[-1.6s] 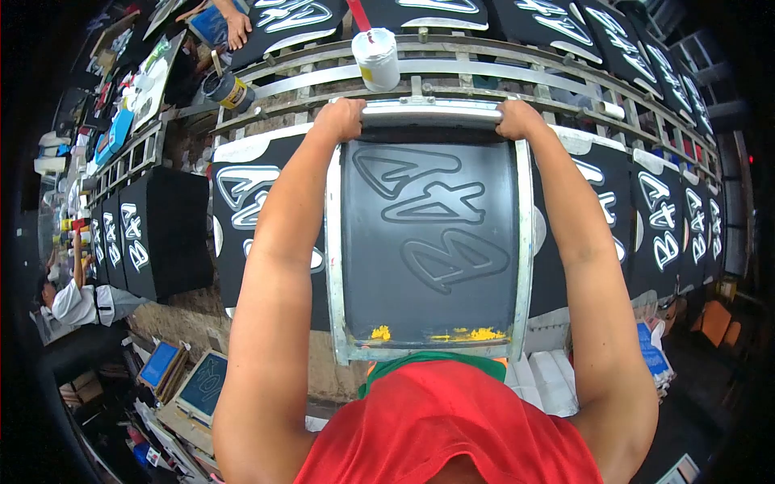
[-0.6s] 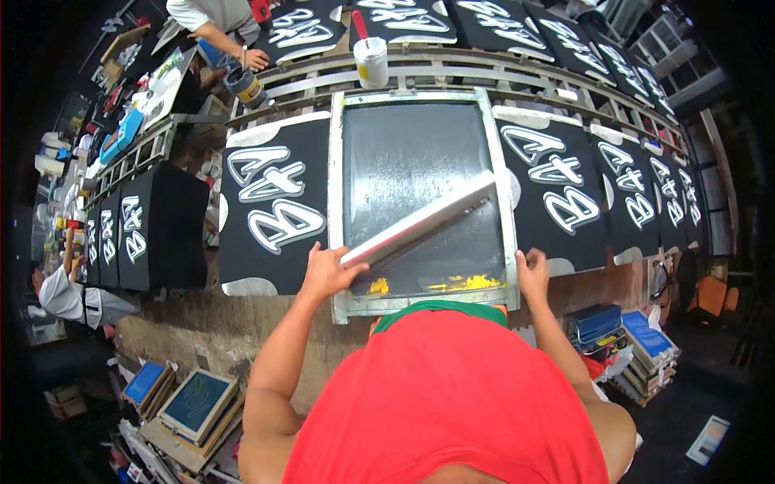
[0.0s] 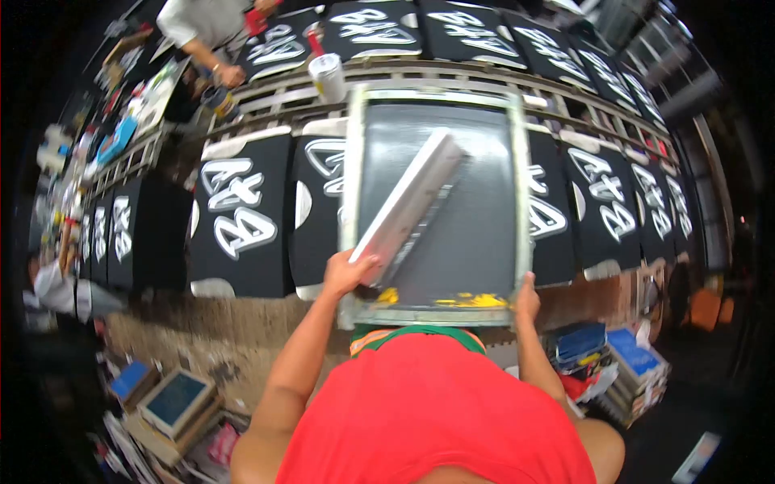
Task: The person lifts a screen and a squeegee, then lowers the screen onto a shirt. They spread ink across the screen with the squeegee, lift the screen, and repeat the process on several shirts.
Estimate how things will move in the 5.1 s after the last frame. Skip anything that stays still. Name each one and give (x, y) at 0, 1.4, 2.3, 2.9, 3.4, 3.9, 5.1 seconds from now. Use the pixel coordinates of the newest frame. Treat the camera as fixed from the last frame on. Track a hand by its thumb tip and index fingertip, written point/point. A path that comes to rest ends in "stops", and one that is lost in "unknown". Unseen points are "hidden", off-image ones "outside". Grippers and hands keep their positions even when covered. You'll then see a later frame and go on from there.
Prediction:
metal-framed printing screen: (437, 203) (514, 208) (516, 201) (519, 211) (531, 214) (523, 215) (523, 193)
aluminum-handled squeegee: (408, 206) (509, 203) (504, 204) (523, 216) (529, 215) (528, 220) (543, 208)
left hand: (375, 256)/(368, 255) (496, 250)/(483, 258) (488, 251)/(478, 254) (506, 261)/(490, 263) (513, 256)/(494, 254) (511, 262)/(490, 257) (493, 207)/(500, 190)
right hand: (526, 270)/(520, 284) (589, 253)/(585, 264) (586, 252)/(586, 266) (599, 257)/(588, 269) (609, 262)/(597, 270) (601, 262)/(590, 268) (584, 214)/(574, 197)

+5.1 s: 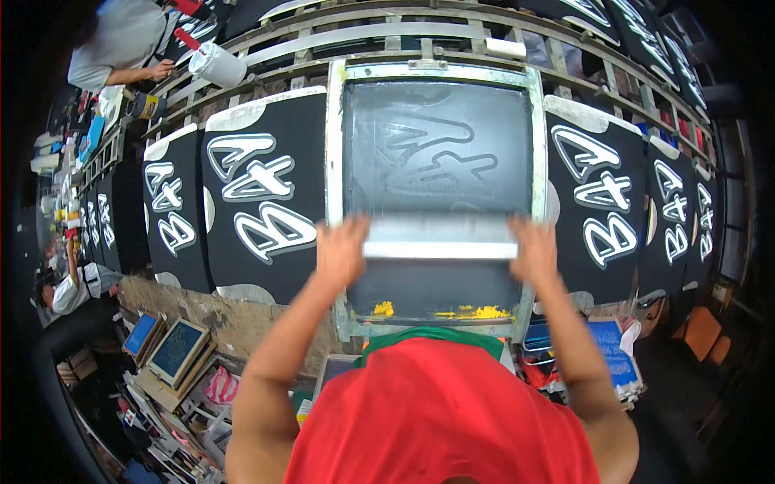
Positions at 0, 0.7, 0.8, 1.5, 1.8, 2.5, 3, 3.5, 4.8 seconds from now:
metal-framed printing screen: (436, 196) (436, 196) (436, 196) (436, 196) (436, 196) (436, 196) (436, 196) (436, 196) (444, 216)
aluminum-handled squeegee: (438, 242) (440, 200) (437, 264) (446, 136) (439, 311) (441, 74) (437, 79) (440, 73) (407, 262)
left hand: (352, 242)/(367, 217) (349, 201)/(362, 177) (350, 269)/(362, 243) (356, 140)/(368, 121) (362, 309)/(371, 289) (349, 87)/(361, 58) (352, 85)/(360, 63) (354, 80)/(363, 65) (365, 315)/(353, 300)
right hand: (520, 249)/(512, 219) (525, 209)/(514, 183) (520, 270)/(510, 246) (528, 148)/(517, 131) (516, 315)/(509, 296) (520, 96)/(519, 80) (518, 94)/(514, 76) (522, 85)/(517, 78) (547, 311)/(529, 316)

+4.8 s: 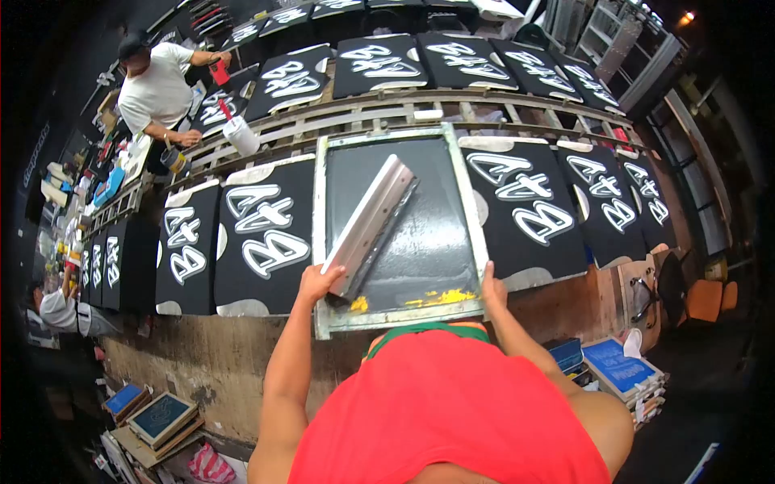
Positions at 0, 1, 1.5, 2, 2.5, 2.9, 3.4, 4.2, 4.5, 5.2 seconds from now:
metal-framed printing screen: (400, 224) (541, 223) (532, 217) (529, 205) stops
aluminum-handled squeegee: (369, 226) (557, 216) (546, 209) (557, 176) (536, 152) (555, 211) (551, 194) (548, 185) (570, 246) (529, 122)
left hand: (341, 267)/(333, 268) (551, 253)/(528, 258) (539, 245)/(520, 250) (526, 184)/(524, 176) (501, 151)/(502, 143) (514, 215)/(517, 201) (512, 199)/(513, 186) (509, 186)/(510, 177) (530, 260)/(529, 247) (503, 120)/(503, 106)
right hand: (490, 258)/(486, 284) (620, 249)/(609, 264) (610, 250)/(607, 258) (590, 171)/(583, 147) (569, 155)/(561, 148) (590, 214)/(580, 201) (586, 197)/(576, 186) (583, 187)/(573, 178) (606, 241)/(594, 235) (562, 131)/(553, 126)

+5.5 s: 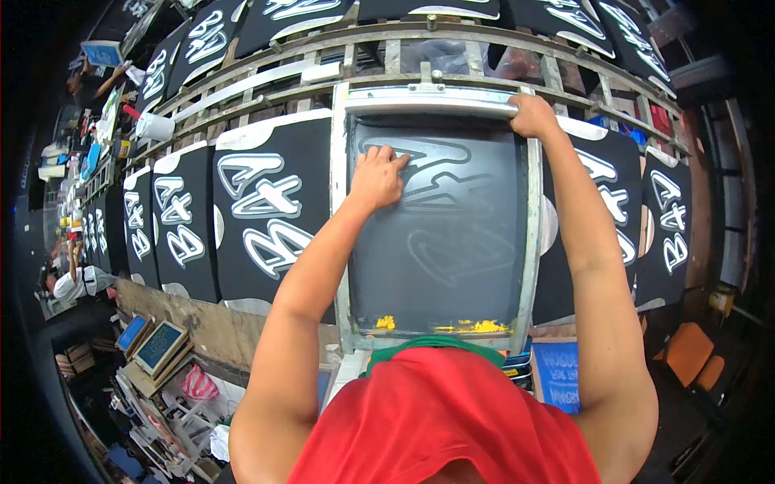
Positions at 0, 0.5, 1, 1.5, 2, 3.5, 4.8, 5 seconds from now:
metal-framed printing screen: (437, 220) (437, 220) (437, 220) (437, 220) (437, 220) (465, 231) (593, 242) (593, 229)
aluminum-handled squeegee: (431, 103) (438, 101) (433, 100) (437, 100) (438, 97) (431, 286) (619, 274) (619, 264)
left hand: (394, 173)/(406, 154) (380, 141)/(379, 141) (350, 94)/(353, 66) (355, 106)/(366, 92) (362, 107)/(367, 87) (398, 343)/(387, 327) (594, 315)/(573, 306) (597, 307)/(579, 302)
right hand: (519, 115)/(508, 101) (522, 114)/(512, 100) (519, 111)/(509, 98) (517, 114)/(512, 100) (514, 108)/(510, 97) (565, 336)/(550, 338) (655, 311)/(646, 315) (656, 303)/(654, 301)

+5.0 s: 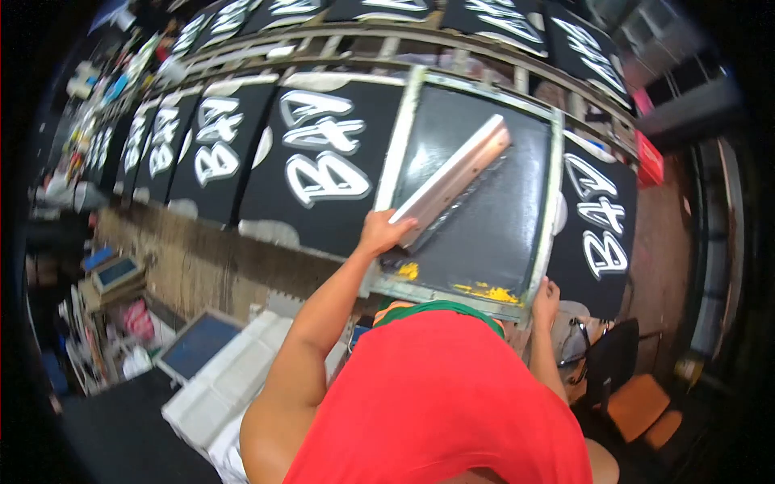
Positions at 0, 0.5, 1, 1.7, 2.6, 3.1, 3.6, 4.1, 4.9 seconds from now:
aluminum-handled squeegee: (452, 181) (498, 107) (483, 205) (501, 105) (486, 177) (486, 184) (500, 99) (475, 257) (502, 84)
left hand: (416, 219)/(404, 218) (440, 89)/(453, 81) (414, 191)/(429, 175) (447, 88)/(453, 80) (413, 160)/(427, 151) (416, 172)/(431, 156) (441, 81)/(449, 76) (407, 243)/(420, 229) (447, 73)/(454, 52)
right hand: (545, 274)/(550, 279) (551, 131)/(544, 121) (543, 229)/(536, 211) (552, 123)/(551, 117) (548, 206)/(542, 191) (546, 209)/(541, 192) (553, 119)/(546, 109) (535, 277)/(530, 262) (550, 112)/(553, 99)

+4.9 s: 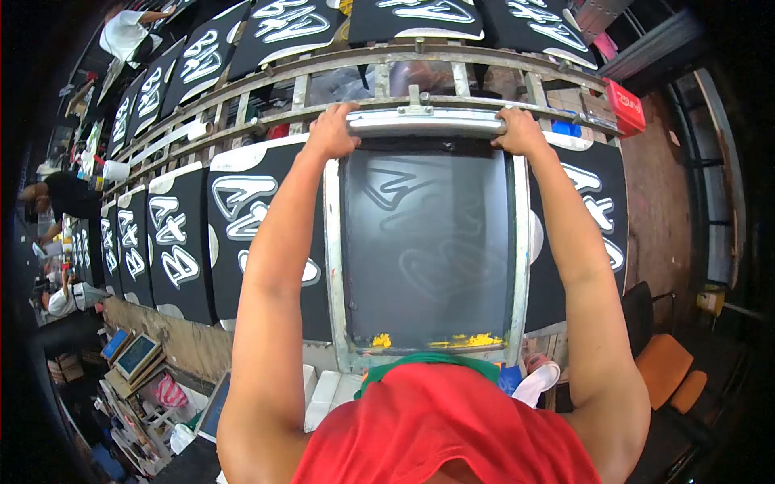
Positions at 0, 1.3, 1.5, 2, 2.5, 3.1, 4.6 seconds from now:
metal-framed printing screen: (426, 238) (426, 238) (426, 238) (434, 240) (573, 251) (585, 257) (581, 236)
aluminum-handled squeegee: (426, 123) (428, 356) (435, 373) (399, 300) (595, 295) (617, 292) (615, 287)
left hand: (354, 134)/(354, 103) (356, 355)/(365, 341) (354, 380)/(362, 369) (367, 348)/(355, 333) (569, 342)/(553, 333) (595, 333)/(574, 326) (576, 298)/(580, 280)
right hand: (499, 138)/(500, 117) (503, 360)/(494, 346) (507, 378)/(519, 362) (541, 336)/(528, 342) (644, 322)/(630, 326) (653, 314)/(640, 316) (643, 286)/(640, 271)

